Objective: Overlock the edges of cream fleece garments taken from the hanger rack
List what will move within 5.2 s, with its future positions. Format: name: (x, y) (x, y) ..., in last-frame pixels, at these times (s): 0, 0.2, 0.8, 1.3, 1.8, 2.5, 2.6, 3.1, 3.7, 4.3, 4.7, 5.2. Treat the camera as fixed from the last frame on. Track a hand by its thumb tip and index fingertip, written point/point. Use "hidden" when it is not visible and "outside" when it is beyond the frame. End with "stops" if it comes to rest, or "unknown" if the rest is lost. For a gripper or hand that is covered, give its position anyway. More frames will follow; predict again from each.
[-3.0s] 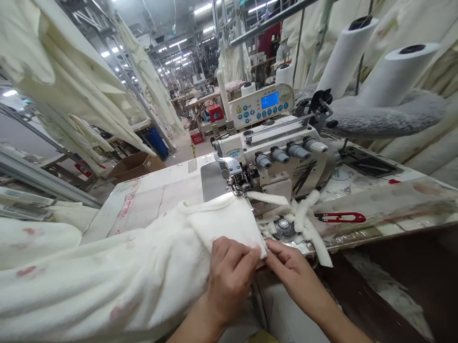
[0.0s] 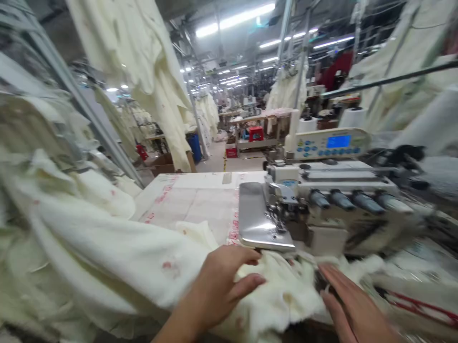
cream fleece garment: (150, 262) (152, 280) (50, 90) (50, 90) (50, 90) (50, 90) (50, 90) hidden hidden hidden hidden hidden
cream fleece garment: hidden hidden outside (99, 248) (169, 282) (102, 296) (89, 297) (129, 268) (163, 243) (186, 236) (188, 236) (191, 249)
left hand: (262, 273)/(261, 258) (141, 260)/(148, 251) outside (62, 269)/(48, 260) (53, 289)/(24, 295) outside/(189, 309) (212, 332)/(212, 237) (193, 208)/(206, 205) (285, 238)/(279, 232) (271, 220)/(271, 224) (278, 226)/(278, 224) (285, 278)/(296, 280)

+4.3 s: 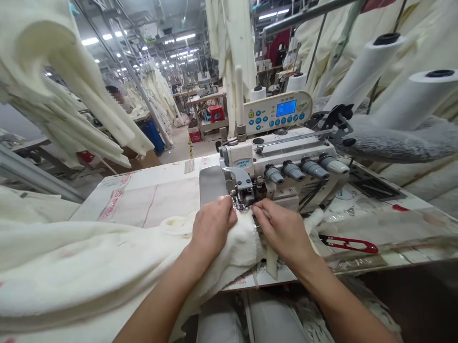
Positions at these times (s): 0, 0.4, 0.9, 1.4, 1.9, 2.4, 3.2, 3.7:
cream fleece garment: (114, 272) (108, 274) (111, 289) (111, 291) (116, 272) (124, 265) (111, 285) (106, 274)
left hand: (230, 208)/(231, 212) (236, 216)/(236, 213) (248, 275)/(258, 274) (257, 290)/(266, 287) (250, 230)/(251, 216) (257, 236)/(259, 212) (240, 273)/(253, 253) (219, 239)/(234, 213)
right hand: (257, 207)/(255, 212) (259, 240)/(260, 228) (264, 276)/(268, 291) (266, 252)/(260, 263) (258, 242)/(253, 244) (261, 238)/(258, 243) (280, 270)/(272, 272) (263, 226)/(257, 224)

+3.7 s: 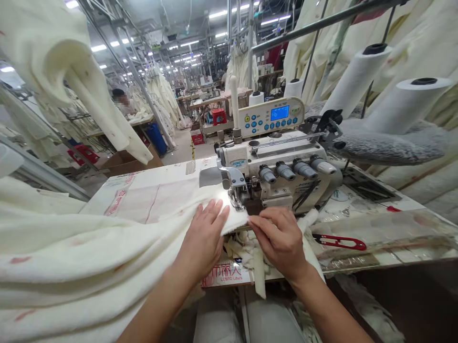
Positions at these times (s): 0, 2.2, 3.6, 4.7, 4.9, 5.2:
cream fleece garment: (111, 262) (36, 232) hidden hidden hidden hidden
cream fleece garment: hidden outside outside (123, 260) (127, 255) (123, 256)
left hand: (214, 232)/(229, 209) outside (34, 253)/(54, 244) (229, 207)/(229, 211) (228, 207)/(228, 211) (229, 205)/(231, 208)
right hand: (254, 220)/(249, 218) outside/(144, 329) (238, 326)/(234, 312) (248, 205)/(249, 207) (250, 204)/(251, 206) (262, 215)/(262, 209)

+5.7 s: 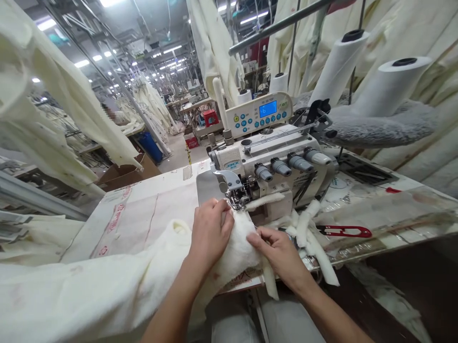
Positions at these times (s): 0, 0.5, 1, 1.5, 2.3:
cream fleece garment: (122, 291) (140, 273) (138, 274) (113, 321) (105, 319)
left hand: (229, 212)/(230, 216) (229, 211)/(226, 217) (230, 213)/(233, 210) (255, 268)/(263, 263) (220, 259)/(236, 227)
right hand: (249, 234)/(256, 250) (259, 236)/(244, 218) (259, 232)/(260, 216) (272, 265)/(278, 240) (267, 252)/(255, 250)

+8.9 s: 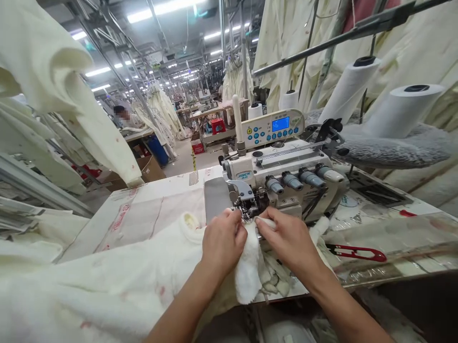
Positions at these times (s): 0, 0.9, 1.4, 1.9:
cream fleece garment: (129, 286) (141, 291) (157, 270) (154, 302)
left hand: (237, 224)/(241, 227) (241, 222)/(238, 228) (240, 215)/(238, 219) (267, 285)/(275, 275)
right hand: (261, 219)/(261, 226) (262, 246)/(260, 260) (269, 235)/(268, 222) (278, 286)/(274, 288)

